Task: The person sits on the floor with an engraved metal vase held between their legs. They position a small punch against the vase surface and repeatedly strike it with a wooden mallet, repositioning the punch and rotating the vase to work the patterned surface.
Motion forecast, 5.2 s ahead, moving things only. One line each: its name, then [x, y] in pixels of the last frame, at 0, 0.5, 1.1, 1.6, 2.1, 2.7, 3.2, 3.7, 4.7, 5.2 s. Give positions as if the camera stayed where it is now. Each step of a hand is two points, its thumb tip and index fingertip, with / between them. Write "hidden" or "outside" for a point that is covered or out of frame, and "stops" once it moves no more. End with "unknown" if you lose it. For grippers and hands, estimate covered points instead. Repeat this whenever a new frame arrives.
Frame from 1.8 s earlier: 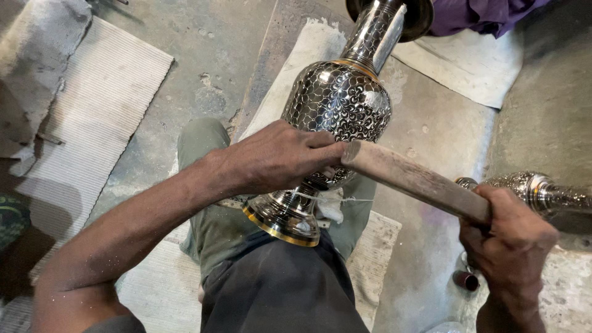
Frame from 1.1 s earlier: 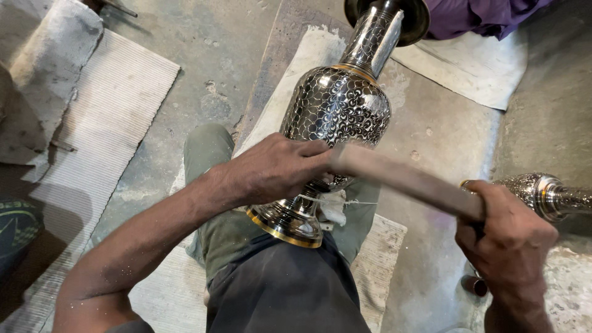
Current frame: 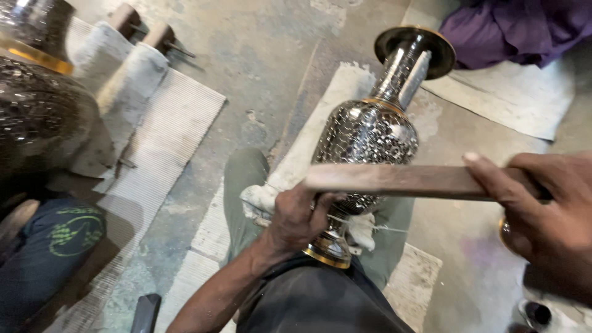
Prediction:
wooden mallet stick: [416, 181] [423, 181] [440, 169] [423, 182] [434, 179] [460, 169] [487, 187] [427, 190] [455, 182] [510, 188]
small metal punch: hidden hidden [319, 184] [324, 184] [329, 184] [326, 182] [331, 182] [333, 184] [338, 188] [340, 179]
left hand: [332, 193]/[333, 184] [332, 191]/[332, 178] [326, 189]/[327, 173] [325, 189]/[334, 173] [320, 192]/[338, 176] [329, 189]/[334, 177] [334, 191]/[338, 176] [328, 191]/[337, 177] [319, 191]/[340, 175] [338, 190]/[344, 173]
right hand: [507, 217]/[475, 155] [514, 215]/[488, 161] [507, 210]/[515, 148] [523, 214]/[506, 165] [520, 220]/[513, 168] [509, 227]/[527, 208] [504, 221]/[512, 198] [517, 220]/[516, 194] [504, 216]/[506, 169] [527, 220]/[548, 165]

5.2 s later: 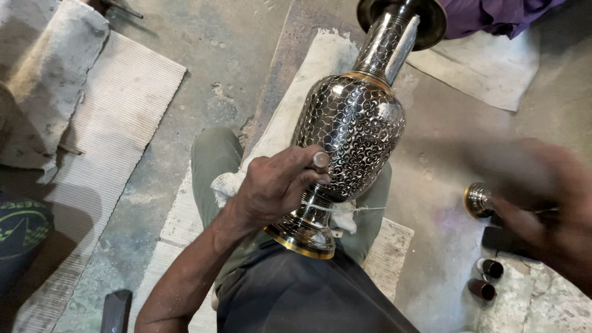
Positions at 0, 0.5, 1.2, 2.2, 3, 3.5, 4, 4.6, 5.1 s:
wooden mallet stick: [486, 165] [532, 149] [397, 163] [419, 170] [485, 147] [521, 115] [413, 132] [409, 142] [450, 132]
small metal punch: [320, 162] [328, 165] hidden hidden [357, 152] [355, 152] [355, 150] [358, 155] [361, 158]
left hand: [318, 173]/[324, 155] [304, 173]/[325, 149] [313, 176]/[331, 171] [318, 171]/[340, 158] [332, 159]/[355, 135] [333, 157]/[356, 135] [326, 159]/[357, 129] [335, 164]/[353, 152] [333, 166]/[357, 152]
right hand: [500, 196]/[523, 142] [461, 190]/[485, 161] [460, 189]/[463, 151] [482, 183]/[483, 140] [514, 184]/[522, 148] [487, 171]/[517, 148] [462, 172]/[466, 140] [477, 169]/[476, 140] [475, 174]/[500, 130]

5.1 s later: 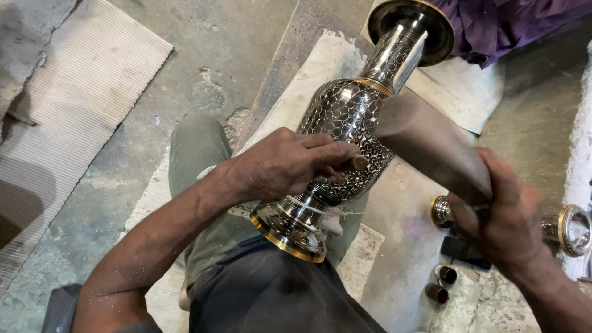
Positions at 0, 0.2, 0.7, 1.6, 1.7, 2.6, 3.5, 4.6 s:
wooden mallet stick: [435, 148] [430, 157] [492, 133] [533, 176] [406, 157] [443, 147] [404, 165] [522, 174]
small metal punch: [352, 164] [353, 166] [354, 148] [365, 157] [365, 157] [364, 162] hidden [369, 149]
left hand: [324, 169]/[349, 157] [324, 168]/[350, 154] [321, 156]/[356, 128] [333, 164]/[371, 150] [338, 168]/[362, 151] [334, 158]/[373, 147] [331, 167]/[347, 162] [340, 160]/[380, 139]
right hand: [452, 189]/[480, 151] [451, 194]/[477, 157] [453, 192]/[483, 155] [456, 181]/[482, 166] [448, 181]/[460, 166] [457, 188]/[479, 155] [458, 188]/[465, 160] [451, 183]/[469, 181]

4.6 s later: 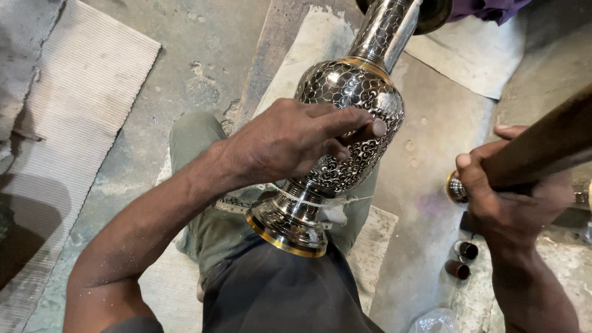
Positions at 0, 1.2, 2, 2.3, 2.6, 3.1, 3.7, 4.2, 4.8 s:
wooden mallet stick: [541, 143] [497, 110] [415, 141] [507, 111] [410, 131] [529, 166] [455, 170] [434, 135] [507, 103]
small metal punch: [367, 132] [366, 141] [353, 142] [369, 125] [351, 133] [380, 147] [377, 142] [337, 103] [363, 128]
left hand: [339, 146]/[378, 121] [329, 147]/[360, 126] [320, 141]/[359, 128] [345, 144]/[374, 112] [340, 145]/[339, 136] [355, 160]/[386, 136] [348, 158]/[381, 132] [335, 129]/[347, 96] [344, 147]/[370, 114]
right hand: [461, 159]/[481, 155] [447, 149]/[474, 124] [455, 169]/[469, 139] [450, 163]/[476, 136] [443, 172]/[460, 146] [453, 177]/[469, 172] [435, 175]/[453, 167] [435, 176]/[454, 166] [442, 157]/[457, 143]

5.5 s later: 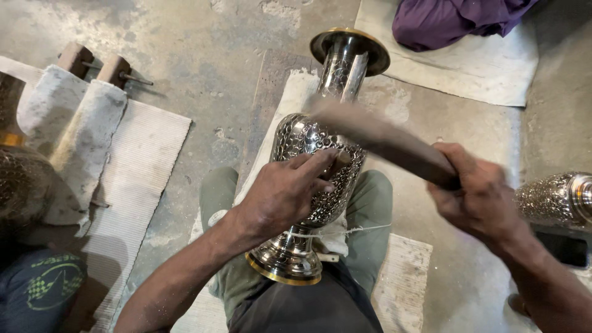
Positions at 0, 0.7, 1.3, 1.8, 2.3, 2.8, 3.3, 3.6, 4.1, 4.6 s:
wooden mallet stick: [388, 141] [366, 153] [404, 110] [410, 87] [405, 90] [387, 129] [529, 72] [522, 96] [537, 70] [546, 91]
small metal punch: [337, 163] [325, 173] [274, 121] [287, 116] [322, 126] [339, 143] [343, 143] [344, 143] [351, 142] [356, 140]
engraved metal vase with gold rims: [319, 162] [319, 162] [316, 162] [318, 162] [321, 170] [325, 175] stops
left hand: [310, 183]/[336, 156] [316, 189]/[325, 171] [286, 136]/[282, 114] [300, 133]/[298, 109] [319, 150]/[331, 118] [332, 144]/[354, 121] [328, 157]/[345, 137] [329, 158]/[349, 136] [331, 148]/[354, 139] [332, 139]/[361, 131]
right hand: [431, 177]/[432, 154] [413, 172]/[413, 152] [394, 190]/[399, 159] [416, 167]/[425, 149] [434, 157]/[446, 116] [445, 171]/[450, 132] [456, 146]/[471, 117] [462, 154]/[480, 144] [464, 149]/[480, 132] [470, 144]/[488, 124]

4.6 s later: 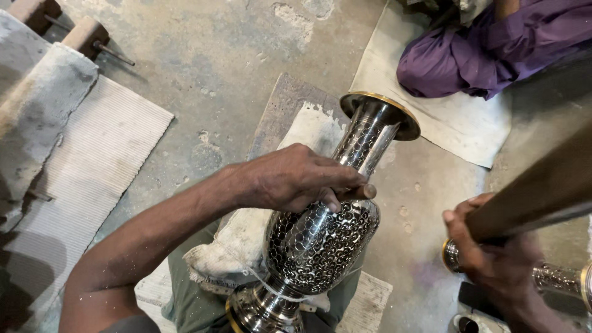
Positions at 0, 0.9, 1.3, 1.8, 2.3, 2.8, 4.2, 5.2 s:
wooden mallet stick: [536, 190] [411, 187] [533, 194] [447, 193] [448, 198] [445, 196] [450, 206] [439, 207]
small metal punch: [357, 193] [357, 188] [362, 180] [365, 184] [366, 184] [363, 184] [368, 186] [359, 183]
left hand: [332, 184]/[365, 187] [340, 192]/[353, 194] [343, 195]/[375, 175] [343, 203]/[372, 179] [342, 198]/[372, 179] [348, 193]/[382, 174] [348, 197]/[374, 187] [345, 196]/[371, 181]
right hand: [458, 216]/[478, 203] [464, 234]/[473, 210] [469, 233]/[487, 225] [476, 231]/[496, 210] [472, 231]/[487, 219] [477, 229]/[491, 212] [474, 240]/[489, 211] [470, 240]/[481, 214]

